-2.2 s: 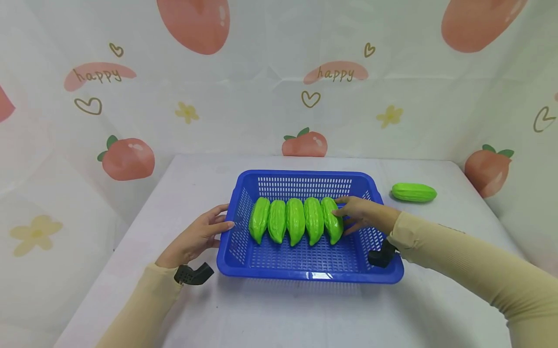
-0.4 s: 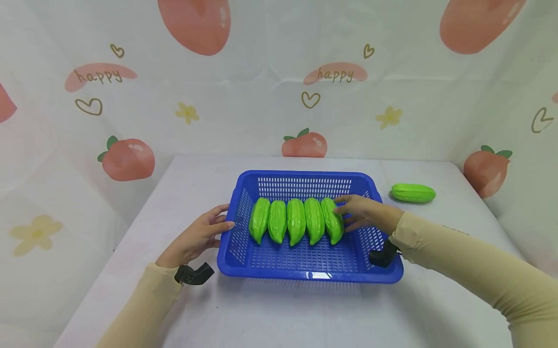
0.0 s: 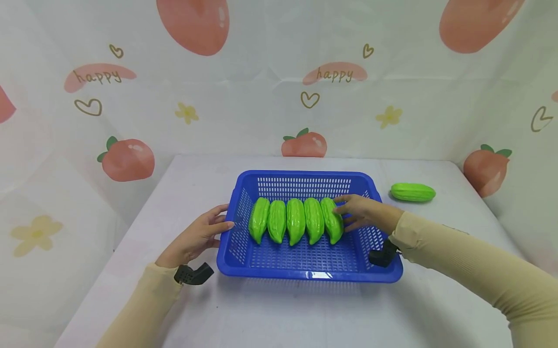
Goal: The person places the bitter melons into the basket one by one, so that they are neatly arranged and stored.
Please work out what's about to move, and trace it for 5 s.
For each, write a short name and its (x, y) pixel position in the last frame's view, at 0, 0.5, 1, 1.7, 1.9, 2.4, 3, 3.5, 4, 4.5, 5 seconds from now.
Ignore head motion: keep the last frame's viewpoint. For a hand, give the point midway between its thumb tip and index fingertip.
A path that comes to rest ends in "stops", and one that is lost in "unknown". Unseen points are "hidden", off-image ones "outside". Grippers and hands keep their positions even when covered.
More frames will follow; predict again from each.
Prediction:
green bitter melon: (412, 192) (412, 192) (412, 192) (412, 192) (412, 192) (412, 192) (412, 192) (408, 190) (407, 188) (410, 180) (415, 177)
right hand: (333, 207) (337, 204) (342, 191) (400, 154) (416, 157) (429, 167) (409, 175) (405, 188) (405, 189) (410, 181) (414, 170)

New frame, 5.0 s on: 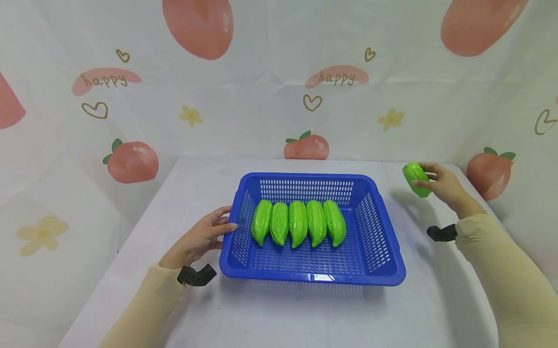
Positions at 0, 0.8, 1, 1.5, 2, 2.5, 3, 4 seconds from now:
green bitter melon: (418, 180) (412, 171) (411, 167) (405, 165) (382, 180) (365, 199) (357, 209) (354, 219)
right hand: (416, 173) (418, 160) (419, 156) (418, 150) (390, 164) (368, 183) (358, 196) (356, 203)

